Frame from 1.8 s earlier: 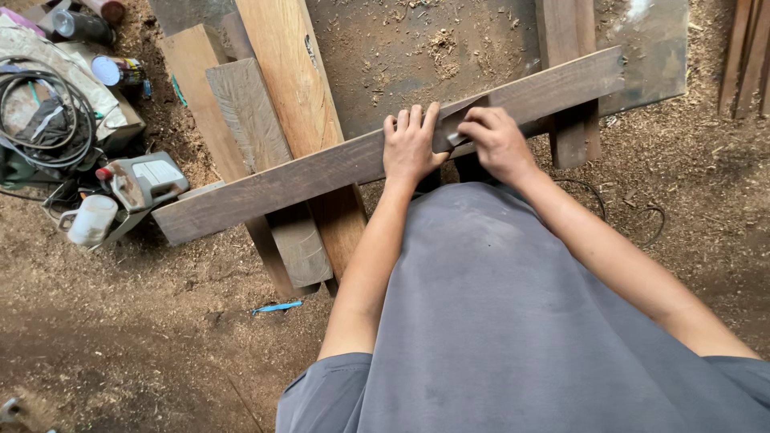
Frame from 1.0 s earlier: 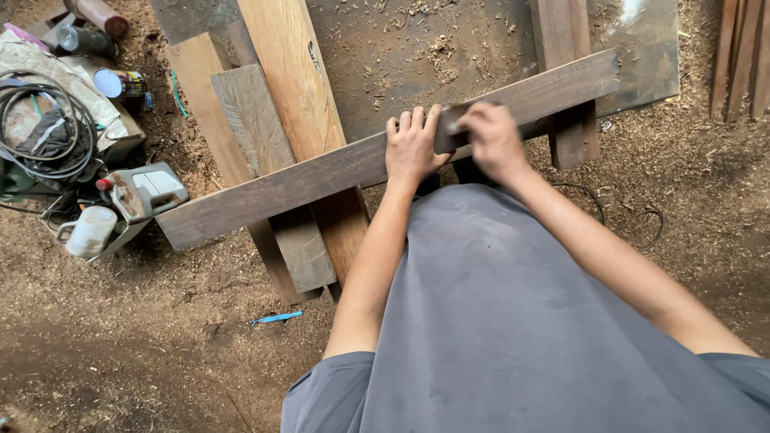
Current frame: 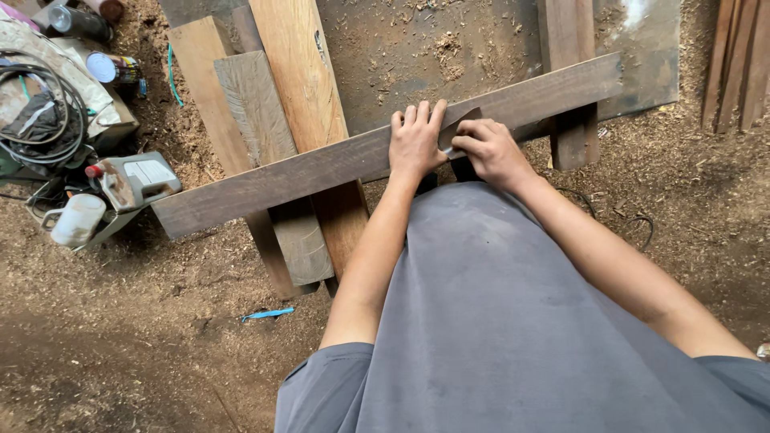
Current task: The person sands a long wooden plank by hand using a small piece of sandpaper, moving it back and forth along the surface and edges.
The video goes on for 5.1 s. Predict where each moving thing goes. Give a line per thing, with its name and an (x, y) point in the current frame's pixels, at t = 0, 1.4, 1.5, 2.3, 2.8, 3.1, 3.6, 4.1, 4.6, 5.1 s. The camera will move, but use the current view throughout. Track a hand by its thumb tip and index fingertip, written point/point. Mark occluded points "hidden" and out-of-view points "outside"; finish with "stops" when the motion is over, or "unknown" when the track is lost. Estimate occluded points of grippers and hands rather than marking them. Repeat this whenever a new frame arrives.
long dark wooden plank: (391, 148) (398, 147) (397, 147) (397, 148) (404, 140) (398, 144) (395, 140) (411, 145) (419, 135) (406, 119)
small piece of brown sandpaper: (458, 129) (492, 121) (500, 103) (519, 104) (516, 95) (491, 120) (493, 116) (508, 113) (513, 106) (496, 88)
left hand: (446, 153)/(441, 99) (453, 156)/(445, 101) (453, 156)/(445, 101) (454, 155)/(448, 94) (453, 157)/(446, 96) (441, 156)/(437, 100) (434, 155)/(438, 102) (437, 148)/(454, 102) (443, 149)/(458, 89) (444, 111)/(446, 97)
right hand: (472, 152)/(459, 144) (501, 132)/(492, 128) (509, 116)/(502, 109) (528, 116)/(519, 113) (524, 108)/(517, 103) (505, 138)/(495, 130) (509, 130)/(493, 124) (524, 122)/(506, 116) (523, 115)/(513, 103) (500, 117)/(498, 98)

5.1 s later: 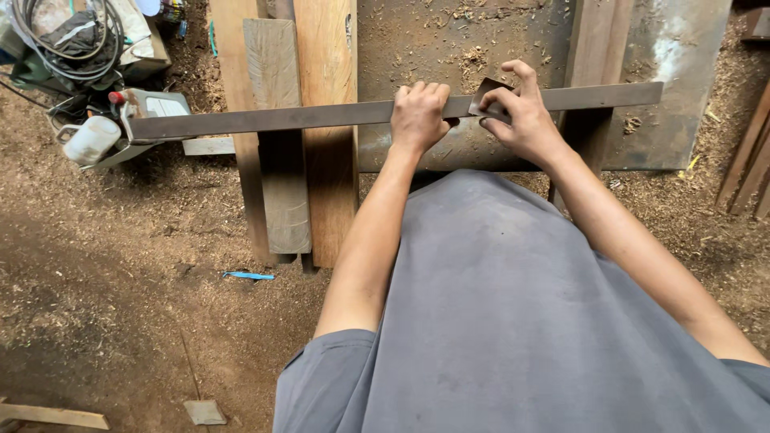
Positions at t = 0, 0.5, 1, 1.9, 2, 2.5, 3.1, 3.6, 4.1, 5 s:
long dark wooden plank: (399, 112) (398, 128) (396, 123) (405, 125) stops
small piece of brown sandpaper: (488, 97) (488, 116) (490, 112) (492, 120) (497, 119) (478, 121) (500, 119) (503, 115) (495, 112) (486, 111)
left hand: (438, 112)/(442, 98) (440, 130)/(450, 112) (443, 127)/(449, 107) (440, 128)/(450, 111) (439, 127)/(449, 112) (443, 124)/(449, 112) (440, 126)/(446, 114) (438, 124)/(443, 115) (441, 123)/(444, 113) (445, 124)/(447, 114)
right hand: (487, 127)/(489, 108) (496, 136)/(482, 95) (482, 136)/(484, 90) (490, 144)/(486, 96) (492, 143)/(490, 95) (476, 138)/(474, 101) (497, 139)/(491, 98) (497, 140)/(497, 94) (489, 125)/(490, 95) (490, 123)/(484, 92)

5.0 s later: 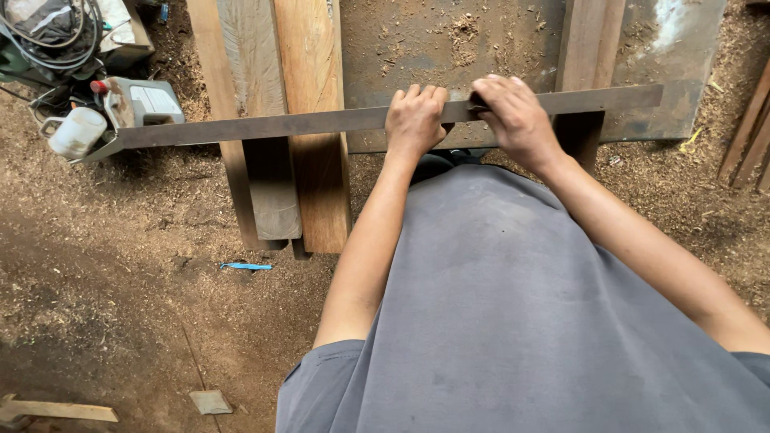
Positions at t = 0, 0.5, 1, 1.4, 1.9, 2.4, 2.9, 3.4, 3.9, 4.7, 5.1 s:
small piece of brown sandpaper: (479, 102) (465, 105) (455, 113) (467, 108) (473, 102) (475, 101) (496, 107) (486, 96) (473, 97) (499, 93) (511, 90)
left hand: (437, 114)/(438, 104) (443, 111)/(437, 102) (442, 110)/(440, 99) (431, 113)/(438, 102) (429, 116)/(437, 100) (428, 112)/(436, 101) (439, 128)/(437, 115) (431, 130)/(422, 103) stops
right hand: (484, 114)/(476, 82) (476, 120)/(466, 90) (475, 129)/(453, 94) (477, 130)/(474, 115) (492, 120)/(483, 108) (486, 121)/(482, 110) (492, 131)/(491, 122) (483, 119)/(485, 112) (467, 121)/(467, 111) (494, 114)/(494, 106) (502, 113)/(503, 105)

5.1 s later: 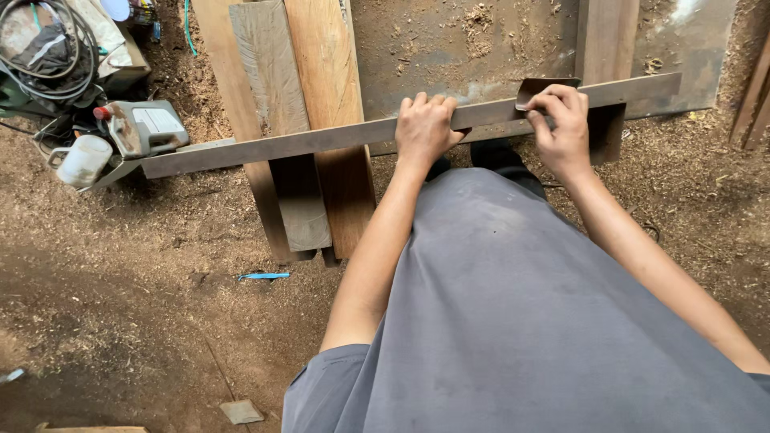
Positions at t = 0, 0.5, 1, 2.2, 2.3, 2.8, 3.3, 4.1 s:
small piece of brown sandpaper: (537, 91) (569, 82) (512, 97) (557, 105) (548, 110) (516, 107) (492, 109) (487, 115)
left hand: (458, 133)/(448, 112) (458, 132)/(448, 110) (476, 134)/(455, 108) (469, 141)/(448, 107) (459, 143)/(441, 107) (434, 140)/(425, 114) (433, 141)/(421, 118) (426, 137)/(420, 115)
right hand: (529, 114)/(529, 106) (545, 102)/(544, 102) (511, 118)/(512, 115) (550, 111)/(551, 91) (541, 116)/(542, 100) (509, 117)/(511, 98) (496, 121)/(494, 91) (484, 136)/(482, 88)

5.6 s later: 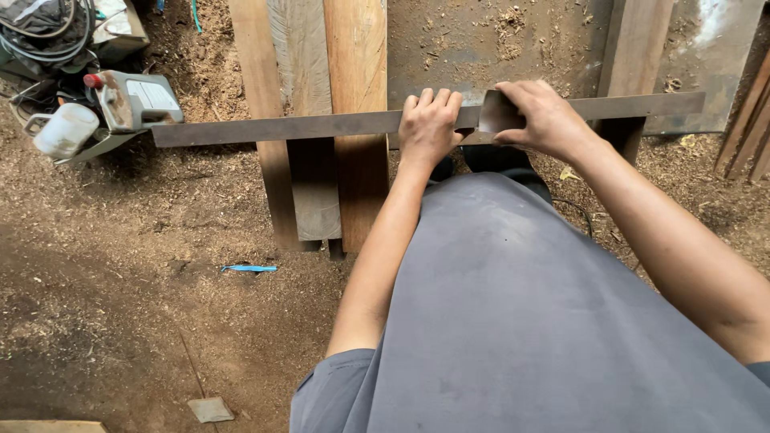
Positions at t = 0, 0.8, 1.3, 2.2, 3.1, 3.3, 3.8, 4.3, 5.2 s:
long dark wooden plank: (428, 119) (430, 120) (435, 121) (474, 121) (474, 121) (473, 114) (465, 115) (480, 114) (477, 114)
small piece of brown sandpaper: (498, 113) (500, 109) (484, 114) (578, 108) (485, 114) (518, 106) (487, 113) (475, 110) (476, 112)
left hand: (456, 132)/(455, 106) (461, 131)/(458, 106) (456, 126)/(458, 106) (498, 137)/(498, 105) (422, 136)/(414, 108) (428, 135)/(424, 102) (433, 129)/(433, 107) (426, 133)/(425, 104) (426, 131)/(424, 105)
right hand: (498, 142)/(501, 85) (495, 139)/(501, 85) (490, 143)/(495, 89) (569, 138)/(584, 85) (486, 140)/(488, 89) (511, 138)/(517, 83) (485, 142)/(489, 91) (473, 138)/(477, 84) (473, 138)/(476, 83)

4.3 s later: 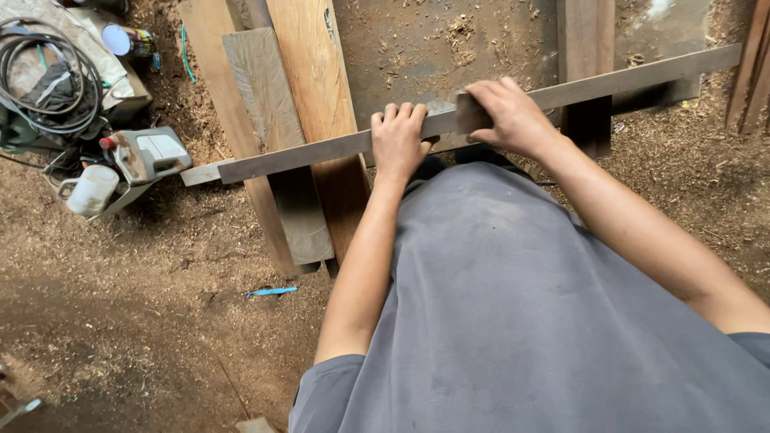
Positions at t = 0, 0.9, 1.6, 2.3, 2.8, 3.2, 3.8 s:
small piece of brown sandpaper: (472, 113) (473, 114) (503, 105) (469, 116) (467, 114) (468, 117) (454, 114)
right hand: (474, 140)/(469, 88) (473, 139)/(468, 87) (504, 131)/(496, 81) (468, 144)/(461, 93) (463, 140)/(458, 90) (467, 146)/(462, 98) (457, 142)/(448, 92)

